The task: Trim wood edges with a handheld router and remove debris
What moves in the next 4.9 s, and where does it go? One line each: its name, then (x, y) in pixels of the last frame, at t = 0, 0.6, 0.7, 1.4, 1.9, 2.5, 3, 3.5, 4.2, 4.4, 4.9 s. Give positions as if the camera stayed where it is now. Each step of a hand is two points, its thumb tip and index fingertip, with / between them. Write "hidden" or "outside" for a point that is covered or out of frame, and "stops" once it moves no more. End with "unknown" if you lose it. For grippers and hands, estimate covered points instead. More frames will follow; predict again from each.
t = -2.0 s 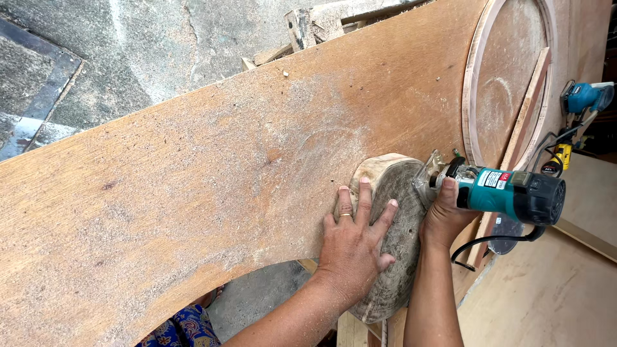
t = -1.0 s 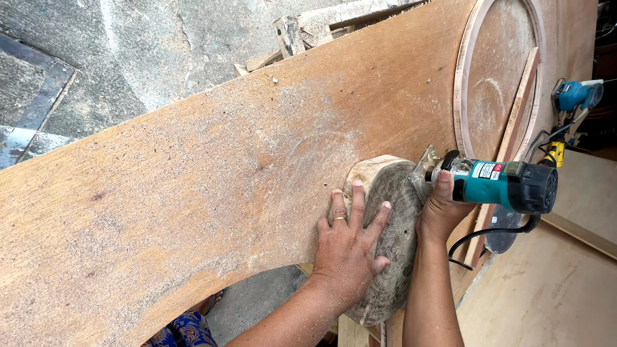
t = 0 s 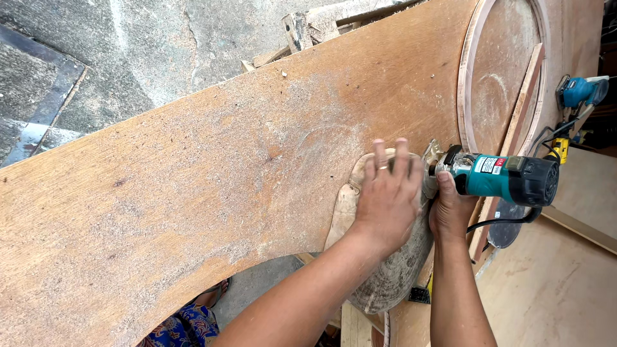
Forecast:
teal and black handheld trim router: (494, 176) (493, 181) (493, 183) (483, 186) (488, 186) (489, 184) (491, 183) (491, 181) (492, 178) stops
left hand: (419, 207)/(416, 162) (418, 186)/(418, 158) (418, 187)/(419, 158) (413, 192)/(409, 147) (412, 172)/(410, 151) (413, 175)/(411, 154) (417, 183)/(411, 155) (415, 176)/(413, 156) (419, 181)/(413, 159) stops
right hand: (438, 165)/(462, 160) (439, 171)/(460, 167) (439, 172)/(461, 168) (436, 181)/(459, 175) (440, 184)/(459, 174) (437, 175)/(461, 173) (437, 176)/(461, 174) (438, 170)/(463, 168) (441, 168)/(464, 168) stops

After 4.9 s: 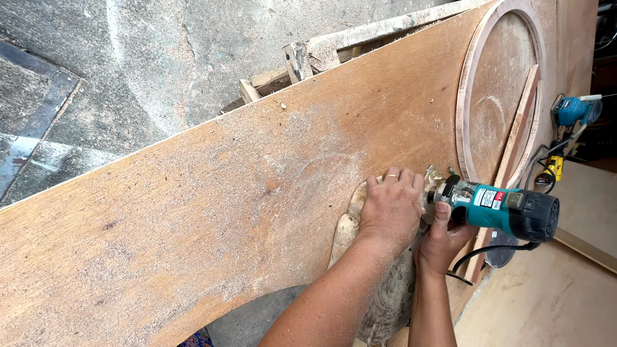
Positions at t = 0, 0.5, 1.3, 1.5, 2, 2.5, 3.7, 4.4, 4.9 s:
teal and black handheld trim router: (492, 206) (493, 206) (494, 202) (493, 200) (492, 202) (504, 193) (532, 221) (499, 210) (496, 214)
left hand: (421, 209)/(414, 188) (422, 209)/(414, 187) (423, 207)/(415, 185) (423, 206)/(414, 185) (422, 219)/(410, 186) (410, 205)/(407, 186) (403, 190)/(405, 172) (430, 243)/(445, 177) (427, 237)/(440, 172)
right hand: (443, 195)/(466, 195) (445, 197)/(467, 198) (445, 194)/(468, 195) (445, 192)/(468, 193) (446, 190)/(471, 195) (458, 176)/(498, 183) (500, 220)/(526, 213) (455, 211)/(489, 200) (454, 215)/(483, 203)

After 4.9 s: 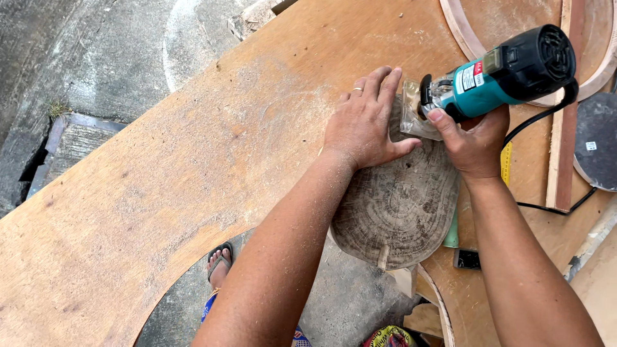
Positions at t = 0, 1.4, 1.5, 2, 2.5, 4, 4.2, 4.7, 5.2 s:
teal and black handheld trim router: (482, 87) (502, 68) (506, 70) (486, 80) (502, 65) outside outside outside outside
left hand: (420, 146)/(398, 69) (389, 116)/(381, 60) (389, 115)/(384, 62) (425, 147)/(400, 72) (434, 140)/(384, 47) (416, 125)/(430, 112) (414, 142)/(403, 128) (399, 144)/(392, 125) (369, 75)/(395, 51)
right hand: (433, 108)/(464, 81) (455, 89)/(496, 61) (458, 92)/(499, 64) (438, 102)/(470, 75) (471, 84)/(511, 73) outside outside outside outside

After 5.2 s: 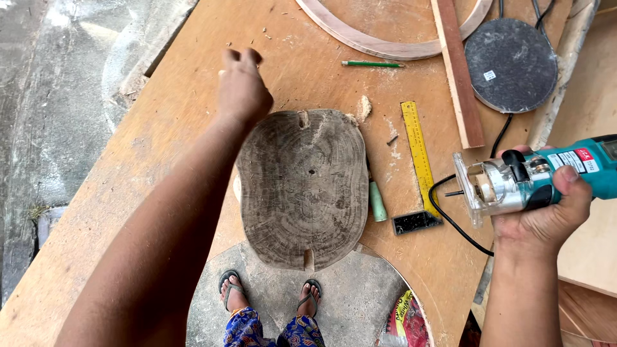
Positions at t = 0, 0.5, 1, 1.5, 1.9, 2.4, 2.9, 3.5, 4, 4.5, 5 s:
teal and black handheld trim router: (554, 173) (482, 137) (402, 95) (349, 79) (324, 85) (326, 81) (309, 97) (320, 105) (304, 100) (313, 95) (316, 82)
left hand: (243, 96)/(259, 65) (316, 124)/(312, 122) (232, 97)/(227, 114) (267, 143)/(260, 110) (274, 137)/(271, 101) (289, 151)/(283, 110) (288, 148)/(280, 118) (266, 131)/(254, 114) (287, 132)/(260, 110) (285, 129)/(262, 118) (289, 125)/(265, 118)
right hand: (559, 174)/(544, 154) (468, 138)/(473, 120) (389, 91)/(390, 78) (342, 68)/(360, 46) (317, 70)/(330, 63) (313, 78)/(329, 61) (297, 96)/(309, 77) (321, 102)/(325, 87) (294, 101)/(310, 84) (301, 96)/(315, 74) (298, 88)/(315, 63)

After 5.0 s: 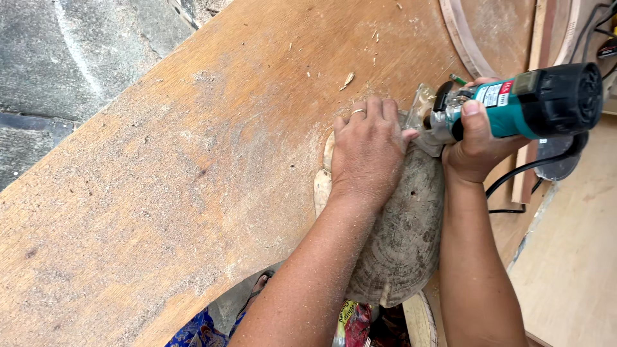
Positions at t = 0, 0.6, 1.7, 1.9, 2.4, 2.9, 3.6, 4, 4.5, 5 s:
teal and black handheld trim router: (503, 106) (500, 114) (500, 116) (501, 114) (504, 111) (501, 123) (502, 113) (506, 109) (504, 120) (503, 130)
left hand: (419, 135)/(389, 115) (414, 139)/(390, 110) (416, 137)/(391, 105) (416, 137)/(392, 107) (416, 130)/(395, 116) (413, 138)/(396, 102) (415, 129)/(395, 108) (419, 125)/(394, 120) (415, 136)/(395, 114) (414, 142)/(396, 108)
right hand: (472, 102)/(514, 84) (466, 110)/(521, 84) (472, 114)/(514, 94) (472, 113)/(520, 90) (468, 107)/(520, 84) (471, 117)/(504, 101) (473, 108)/(511, 88) (477, 104)/(525, 84) (472, 113)/(509, 93) (470, 126)/(512, 105)

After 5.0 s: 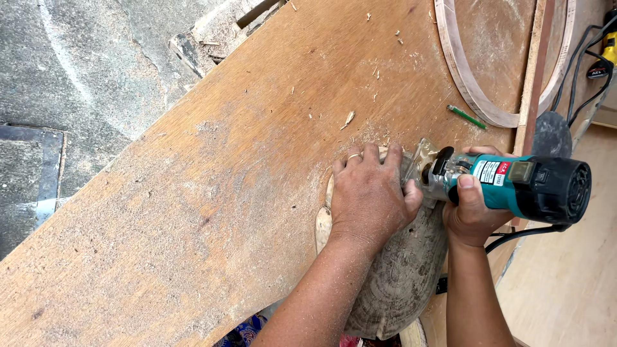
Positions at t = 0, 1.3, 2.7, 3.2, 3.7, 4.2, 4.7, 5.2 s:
teal and black handheld trim router: (498, 181) (499, 189) (500, 186) (501, 139) (589, 162) outside (565, 213) (542, 201)
left hand: (412, 186)/(395, 149) (416, 192)/(394, 151) (415, 193)/(395, 154) (418, 182)/(396, 151) (428, 219)/(427, 186) (394, 150)/(395, 111) (388, 157)/(354, 113) (387, 209)/(382, 153)
right hand: (466, 175)/(508, 156) (467, 185)/(507, 165) (469, 178)/(505, 162) (473, 125)/(532, 129) (569, 136)/outside (603, 207)/outside (536, 189)/(601, 204) (513, 181)/(580, 188)

